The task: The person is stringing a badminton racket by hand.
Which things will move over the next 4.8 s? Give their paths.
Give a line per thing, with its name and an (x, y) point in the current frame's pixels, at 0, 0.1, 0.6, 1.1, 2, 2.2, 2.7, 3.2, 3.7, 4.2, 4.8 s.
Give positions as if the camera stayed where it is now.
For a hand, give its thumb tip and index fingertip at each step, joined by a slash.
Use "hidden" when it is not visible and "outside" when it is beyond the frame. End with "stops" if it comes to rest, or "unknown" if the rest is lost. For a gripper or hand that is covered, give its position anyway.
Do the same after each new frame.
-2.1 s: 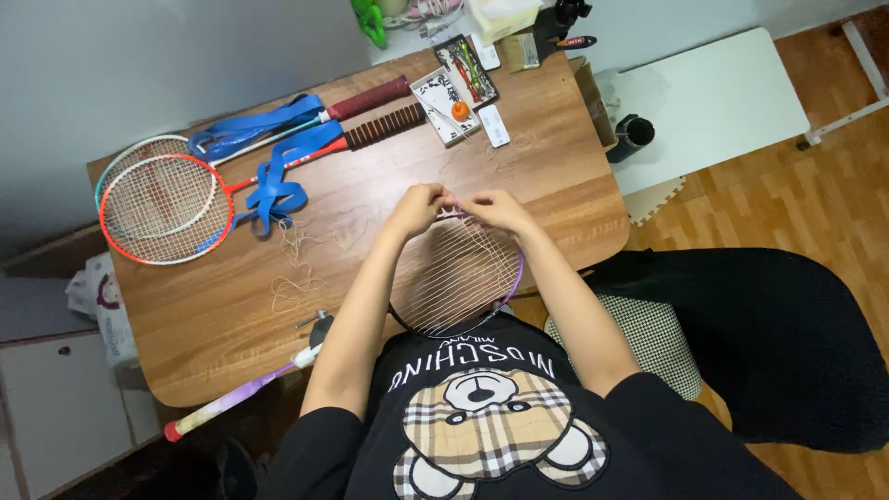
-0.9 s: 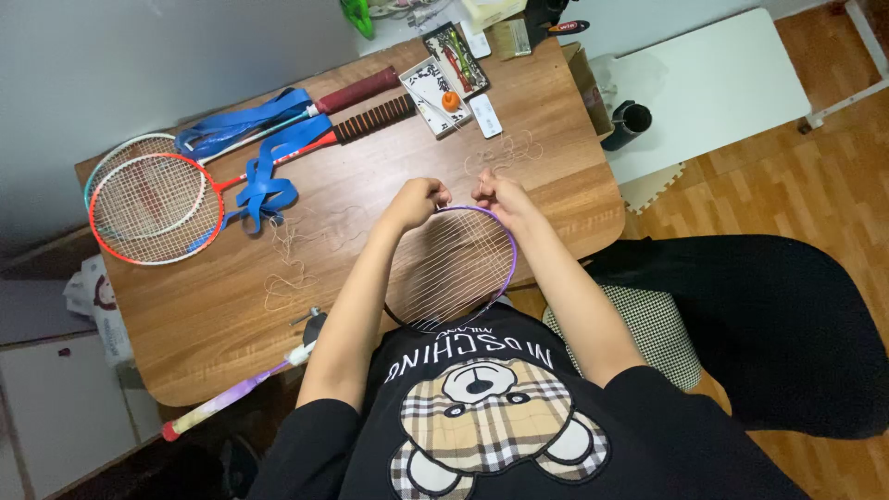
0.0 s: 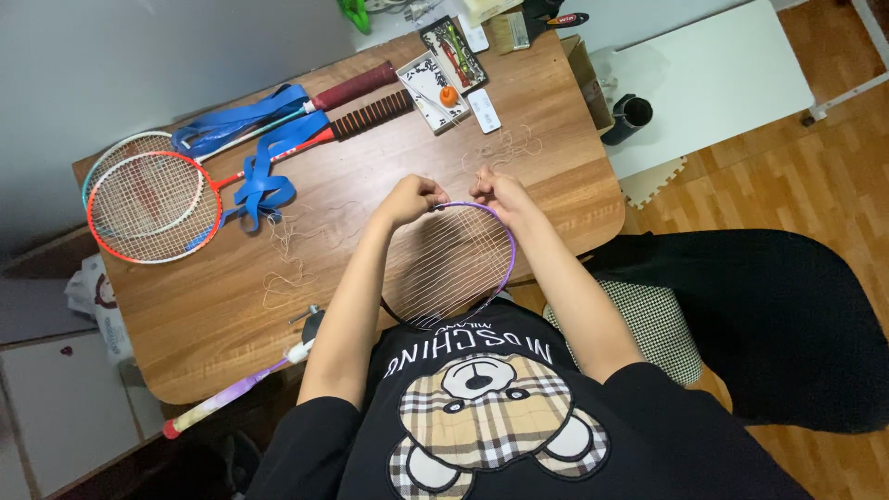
white racket string: (457, 200) (457, 200) (461, 204) (434, 244) (497, 281) (498, 284) (501, 291) (505, 291) (509, 329) (523, 349) (508, 302)
left hand: (442, 199)/(444, 202) (442, 200)/(444, 202) (447, 213)/(444, 209) (431, 241)/(431, 242) (500, 317)/(508, 317) (493, 312)/(502, 309) (486, 309)/(493, 300) (504, 293)/(512, 288) (458, 318)/(464, 317) (490, 311)/(511, 314) (472, 329)/(471, 334)
right hand: (481, 166)/(483, 176) (481, 166)/(483, 178) (482, 169)/(482, 179) (444, 251)/(438, 235) (498, 278)/(499, 271) (498, 280)/(498, 274) (501, 284)/(503, 278) (513, 296)/(505, 291) (535, 342)/(536, 350) (528, 343)/(538, 353) (543, 299)/(545, 303)

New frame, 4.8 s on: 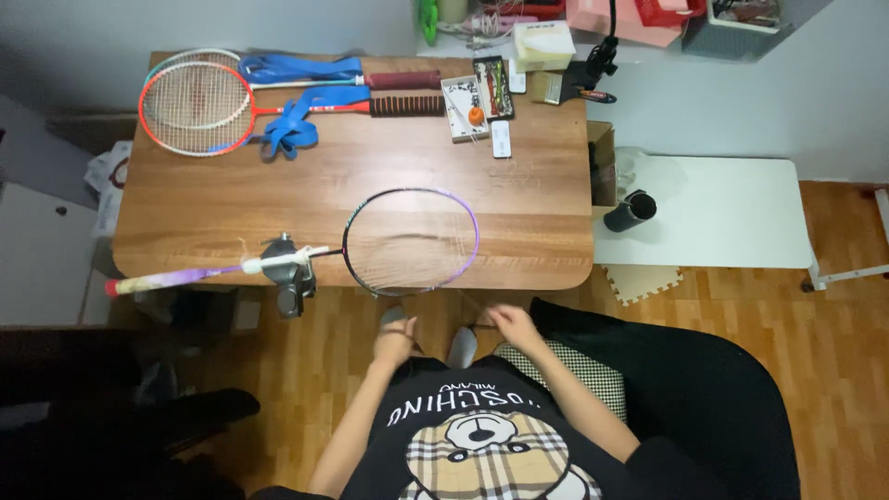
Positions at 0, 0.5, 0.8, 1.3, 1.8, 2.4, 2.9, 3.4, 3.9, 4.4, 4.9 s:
white racket string: (458, 306) (429, 318) (427, 336) (469, 311) (393, 350) (470, 316) (438, 320) (462, 294) (441, 287) (443, 283) (432, 277)
left hand: (416, 317)/(414, 325) (394, 327)/(393, 319) (297, 371)/(303, 366) (443, 294)/(455, 295) (273, 396)/(275, 392) (437, 302)/(446, 301) (330, 375)/(345, 374) (414, 305)/(418, 300) (437, 302)/(443, 297) (440, 299)/(441, 292) (419, 289)/(421, 280)
right hand: (491, 313)/(493, 319) (461, 313)/(463, 301) (459, 296)/(452, 310) (550, 370)/(549, 364) (452, 296)/(447, 310) (527, 357)/(526, 344) (459, 321)/(455, 316) (545, 363)/(547, 359) (446, 296)/(443, 289) (446, 287)/(447, 284) (444, 280)/(446, 276)

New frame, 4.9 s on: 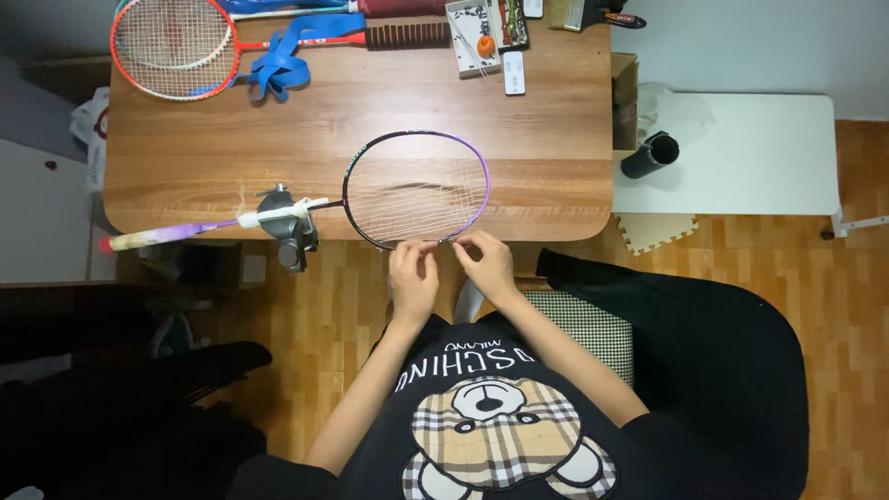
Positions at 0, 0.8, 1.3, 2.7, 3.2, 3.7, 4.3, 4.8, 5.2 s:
white racket string: (444, 242) (451, 234) (436, 213) (424, 145) stops
left hand: (431, 254)/(433, 245) (450, 231)/(444, 230) (430, 205)/(425, 207) (429, 136)/(432, 140) (436, 134)/(436, 141) stops
right hand: (457, 245)/(459, 241) (454, 244)/(460, 240) (435, 226)/(443, 215) (419, 145)/(424, 149) stops

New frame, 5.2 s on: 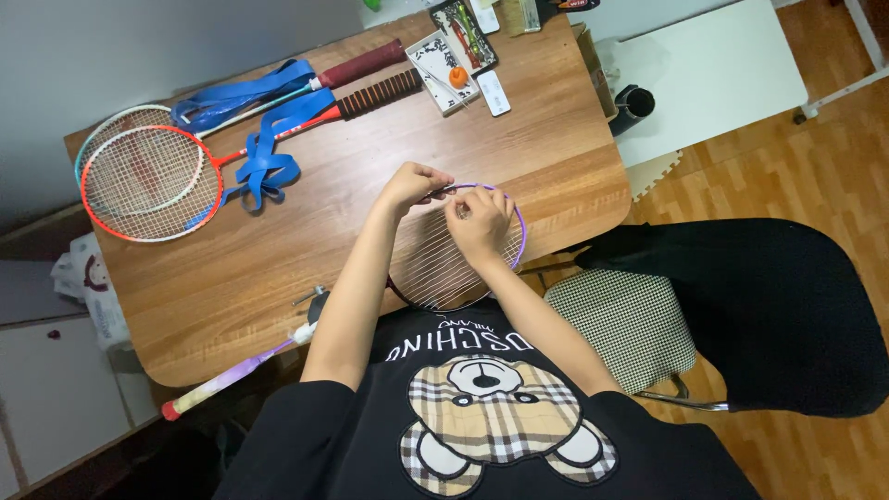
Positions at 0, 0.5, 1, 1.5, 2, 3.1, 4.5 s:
white racket string: (447, 193) (451, 193) (410, 170) (334, 253) (376, 268) (427, 230) (280, 201)
left hand: (447, 177)/(451, 182) (450, 178)/(450, 184) (364, 126)/(368, 128) (316, 248)/(329, 244) (374, 247)/(390, 242) (360, 172)/(366, 175) (227, 204)/(263, 214)
right hand: (451, 201)/(457, 205) (452, 194)/(456, 198) (440, 189)/(434, 189) (338, 270)/(330, 278) (379, 306)/(370, 306) (502, 289)/(499, 282) (333, 177)/(310, 178)

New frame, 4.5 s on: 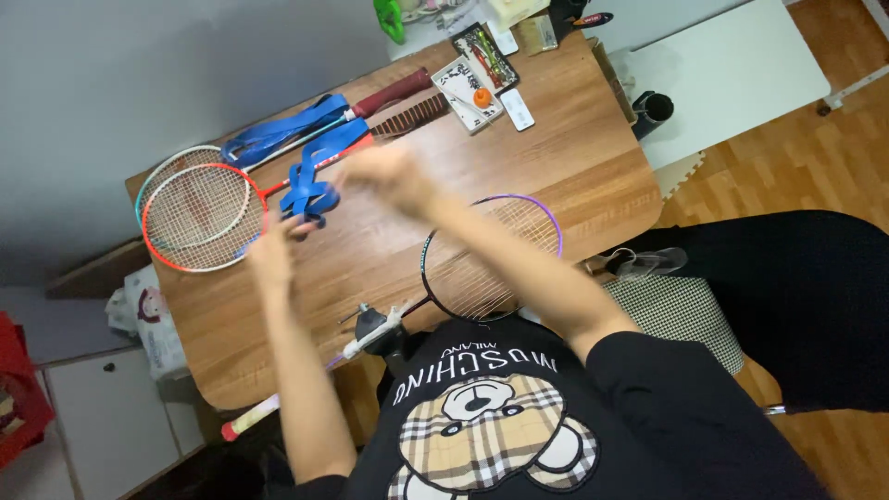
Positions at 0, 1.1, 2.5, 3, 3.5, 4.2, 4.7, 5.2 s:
white racket string: (317, 206) (362, 258) (558, 289) (520, 276) (537, 281) (563, 300) (525, 272) (525, 308)
left hand: (268, 214)/(299, 223) (349, 253)/(350, 261) (457, 183)/(459, 193) (363, 140)/(355, 135) (238, 167)/(237, 174) (292, 170)/(284, 173) (315, 194)/(325, 189) (523, 284)/(527, 290)
right hand: (366, 177)/(345, 178) (460, 163)/(457, 156) (668, 382)/(662, 377) (533, 253)/(540, 233) (641, 362)/(642, 365) (601, 333)/(598, 330) (561, 288)/(569, 269) (535, 290)/(528, 286)

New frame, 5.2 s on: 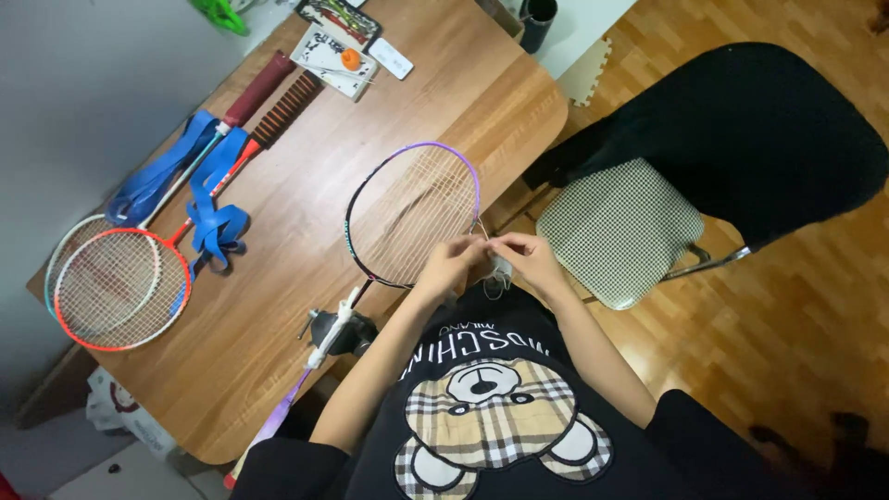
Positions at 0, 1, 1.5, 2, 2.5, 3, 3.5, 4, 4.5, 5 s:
white racket string: (492, 267) (510, 266) (527, 234) (545, 234) (541, 236) (544, 239) (545, 238) (531, 244) (531, 237) (538, 235)
left hand: (481, 245)/(488, 249) (504, 247)/(503, 242) (516, 230)/(519, 228) (531, 229)/(535, 228) (537, 233)/(544, 234) (534, 237)/(540, 234) (499, 241)/(510, 239) (526, 246)/(536, 251) (520, 246)/(532, 250) (517, 239)/(521, 230)
right hand: (496, 246)/(489, 244) (518, 241)/(510, 241) (541, 222)/(539, 220) (548, 226)/(542, 222) (552, 239)/(551, 237) (563, 229)/(562, 226) (595, 223)/(590, 227) (552, 243)/(541, 247) (544, 245)/(539, 243) (565, 239)/(562, 237)

